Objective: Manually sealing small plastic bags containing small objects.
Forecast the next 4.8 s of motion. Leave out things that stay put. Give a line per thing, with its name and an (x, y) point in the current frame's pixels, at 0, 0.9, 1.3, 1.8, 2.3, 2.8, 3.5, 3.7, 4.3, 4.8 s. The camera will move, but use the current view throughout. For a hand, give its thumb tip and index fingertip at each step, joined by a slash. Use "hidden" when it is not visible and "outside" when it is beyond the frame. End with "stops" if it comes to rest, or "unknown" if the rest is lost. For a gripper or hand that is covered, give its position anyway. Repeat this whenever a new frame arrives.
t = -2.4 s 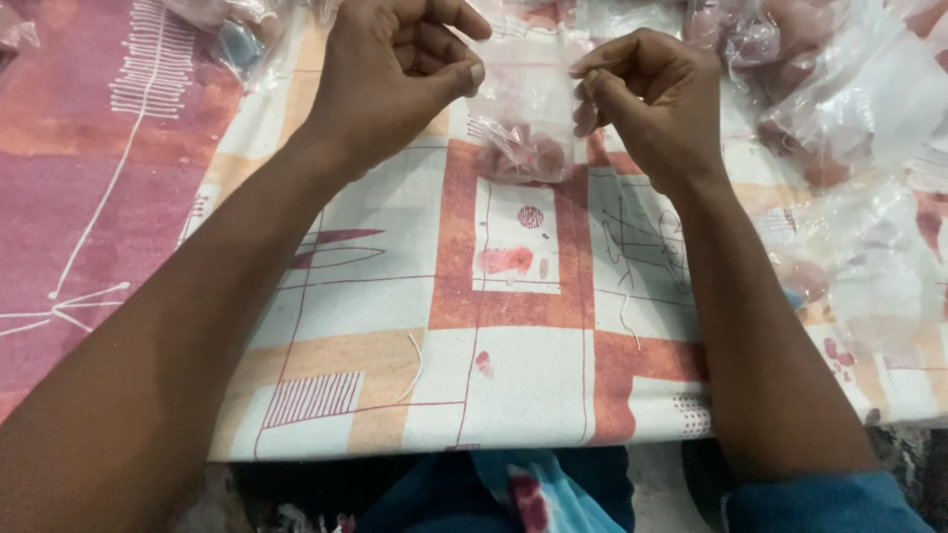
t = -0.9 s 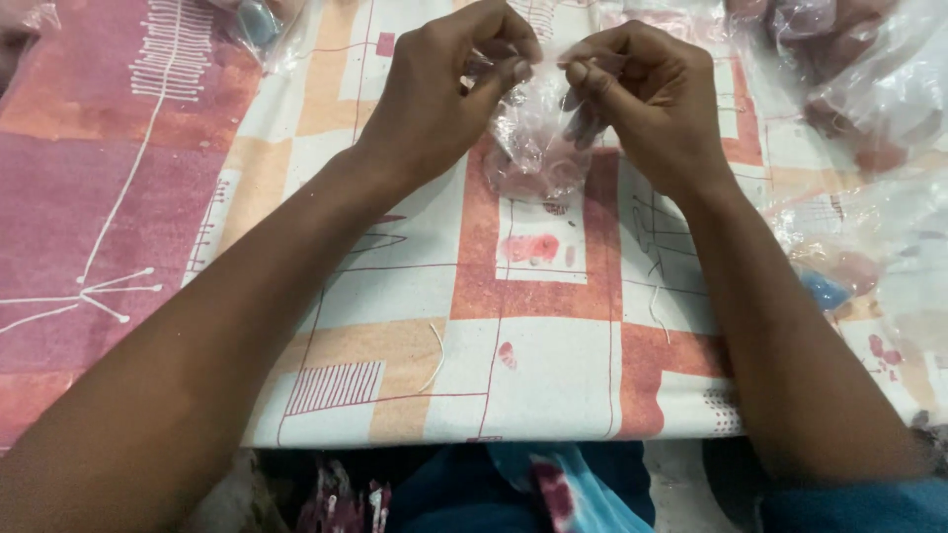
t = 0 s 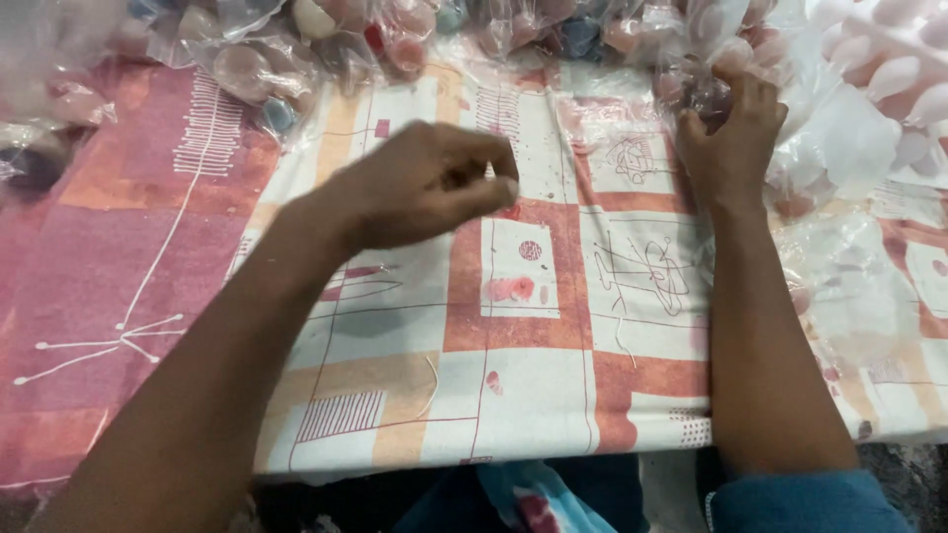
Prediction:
clear zip bag of purple, cream and pink sponges: (705, 95) (502, 168) (510, 139) (574, 192) (562, 180) (455, 141) (470, 228) (449, 218) (486, 235) (492, 226)
left hand: (507, 198)/(500, 205) (520, 143)/(524, 135) (509, 123)/(508, 82) (549, 195)/(548, 152) (544, 160)/(534, 147) (432, 59)/(430, 64) (468, 163)/(471, 153) (475, 163)/(465, 150) (498, 166)/(493, 150) (510, 158)/(498, 132)
right hand: (697, 121)/(718, 78) (579, 134)/(572, 138) (575, 145)/(571, 138) (610, 107)/(602, 104) (608, 135)/(594, 138) (630, 101)/(624, 97) (539, 221)/(510, 154) (527, 196)/(511, 167) (526, 172)/(535, 155) (540, 167)/(551, 144)

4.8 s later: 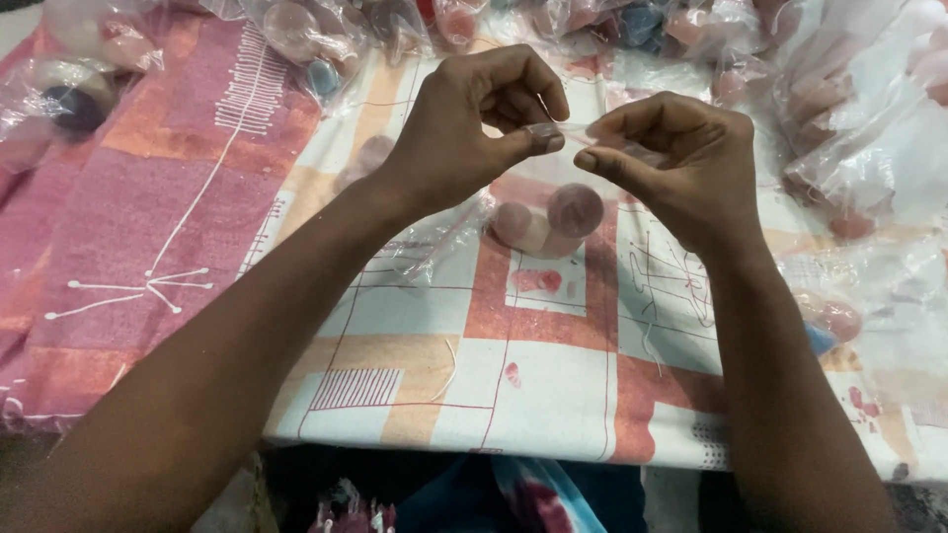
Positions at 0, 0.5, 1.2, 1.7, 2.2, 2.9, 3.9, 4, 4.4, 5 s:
clear zip bag of purple, cream and pink sponges: (548, 200) (550, 200) (551, 188) (554, 184) (555, 182) (553, 143) (557, 151) stops
left hand: (561, 141)/(552, 113) (567, 153)/(556, 118) (552, 133)/(558, 83) (537, 111)/(536, 65) (536, 110)/(533, 75) (537, 109)/(537, 73) (545, 104)/(541, 75) (542, 102)/(540, 74) (544, 106)/(543, 79) (555, 109)/(540, 103)
right hand: (589, 153)/(602, 131) (587, 163)/(593, 133) (613, 164)/(620, 124) (641, 156)/(647, 136) (638, 151)/(639, 142) (641, 147)/(650, 107) (639, 138)/(646, 129) (639, 137)/(648, 131) (642, 134)/(659, 135) (631, 137)/(644, 132)

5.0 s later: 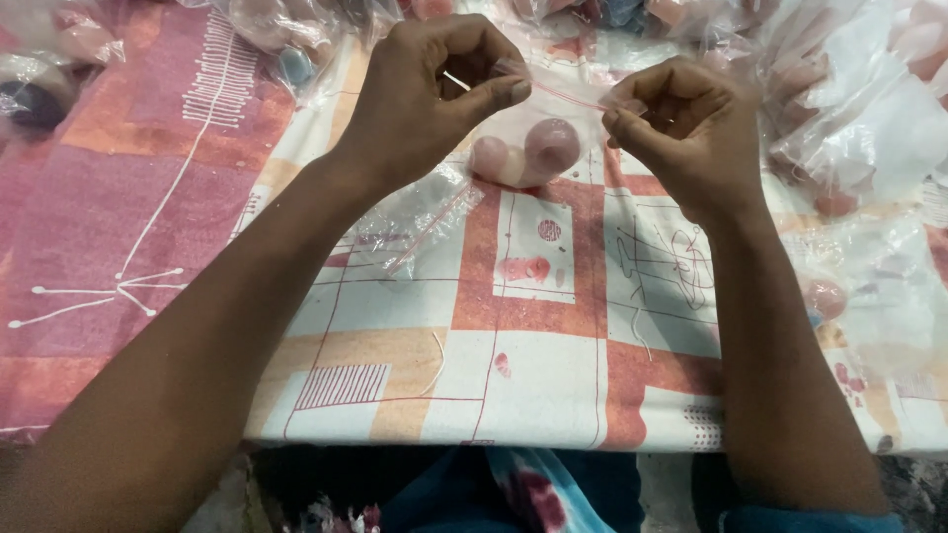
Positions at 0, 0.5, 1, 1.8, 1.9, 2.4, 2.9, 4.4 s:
clear zip bag of purple, cream and pink sponges: (536, 136) (536, 139) (540, 138) (544, 146) (547, 145) (539, 155) (595, 144) (598, 218)
clear zip bag of small pink sponges: (403, 216) (403, 216) (403, 216) (403, 216) (403, 216) (403, 216) (403, 216) (508, 137)
left hand: (528, 88)/(513, 81) (533, 95)/(522, 79) (538, 95)/(525, 82) (546, 111)/(526, 105) (546, 112)/(527, 103) (553, 113)/(533, 104) (524, 120)/(512, 97) (548, 89)/(529, 53)
right hand: (610, 114)/(622, 109) (609, 111)/(618, 118) (598, 117)/(608, 117) (585, 125)/(590, 125) (584, 125)/(591, 126) (562, 127)/(574, 124) (683, 81)/(679, 93) (595, 122)/(595, 101)

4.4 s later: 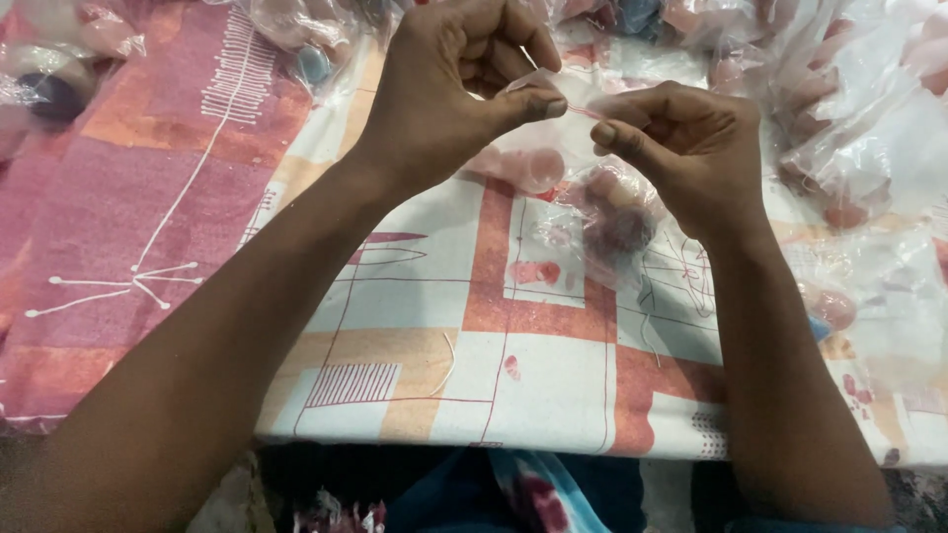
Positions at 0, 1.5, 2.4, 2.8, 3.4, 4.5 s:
clear zip bag of small pink sponges: (530, 145) (554, 139) (554, 154) (568, 160) (562, 148) (540, 143)
left hand: (564, 99)/(546, 64) (534, 69)/(530, 42) (566, 123)/(556, 111) (571, 128)/(552, 119) (563, 105)/(548, 96) (523, 121)/(518, 97)
right hand: (608, 132)/(608, 112) (641, 108)/(647, 116) (611, 130)/(620, 133) (598, 140)/(605, 130) (612, 124)/(618, 121) (606, 155)/(602, 167)

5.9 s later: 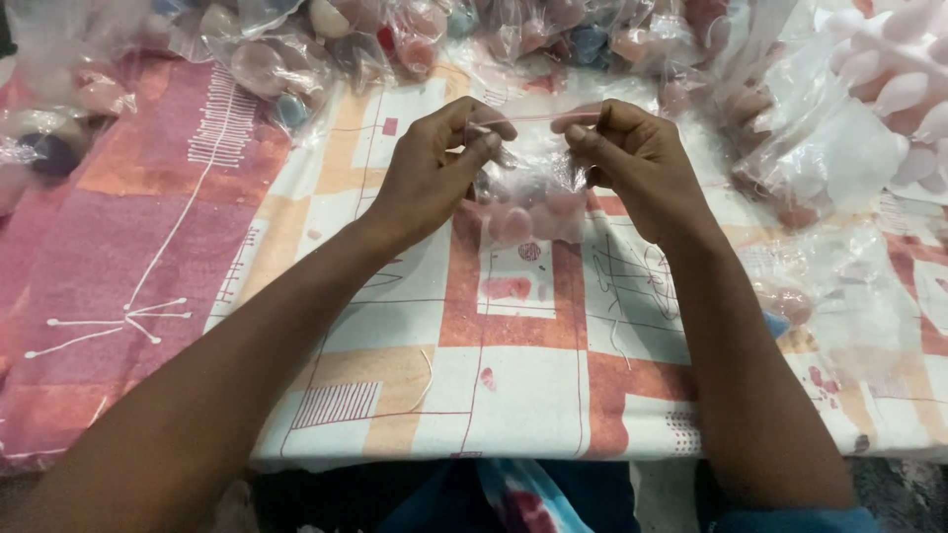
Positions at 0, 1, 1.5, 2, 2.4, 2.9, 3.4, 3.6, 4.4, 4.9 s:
clear zip bag of purple, cream and pink sponges: (578, 247) (578, 247) (578, 247) (578, 247) (578, 247) (578, 247) (619, 168) (638, 162) (606, 148) (610, 146)
clear zip bag of small pink sponges: (521, 185) (494, 153) (517, 208) outside outside hidden hidden hidden hidden hidden
left hand: (497, 141)/(507, 133) (452, 80)/(459, 86) (516, 171)/(507, 145) outside outside (275, 479)/(290, 406) (548, 205)/(573, 128) (556, 145)/(556, 142) (556, 127)/(546, 129) (553, 126)/(545, 119)
right hand: (576, 133)/(563, 127) (540, 192)/(560, 170) (559, 156)/(547, 150) (207, 505)/(194, 478) outside (574, 264)/(562, 189) (636, 135)/(618, 135) (633, 139)/(614, 155) (622, 149)/(615, 144) (638, 148)/(636, 147)

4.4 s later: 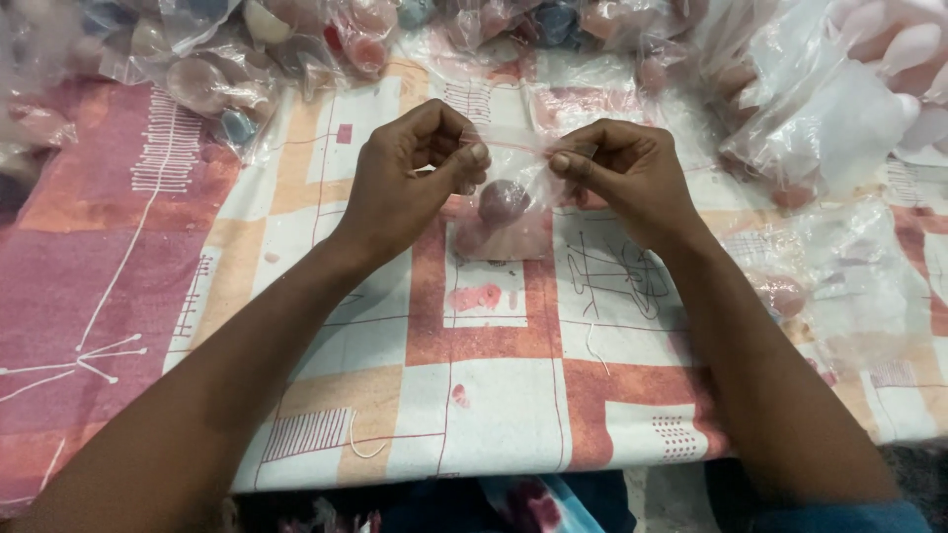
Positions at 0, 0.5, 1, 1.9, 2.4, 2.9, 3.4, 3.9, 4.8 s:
clear zip bag of purple, cream and pink sponges: (507, 195) (513, 192) (508, 210) outside outside hidden hidden hidden hidden
clear zip bag of peach and blue sponges: (218, 98) (218, 98) (218, 98) (218, 98) (218, 98) (218, 98) (223, 100) (398, 112) (515, 149)
left hand: (484, 151)/(476, 153) (479, 152)/(472, 144) (489, 168)/(480, 137) outside outside (182, 288)/(142, 229) (236, 103)/(171, 70) (385, 85)/(361, 31) (494, 150)/(490, 141)
right hand: (561, 164)/(555, 157) (576, 161)/(576, 158) (567, 179)/(563, 163) (146, 526)/(110, 499) outside (395, 227)/(385, 224) (452, 191)/(447, 181) (463, 130)/(444, 138) (559, 84)/(551, 104)

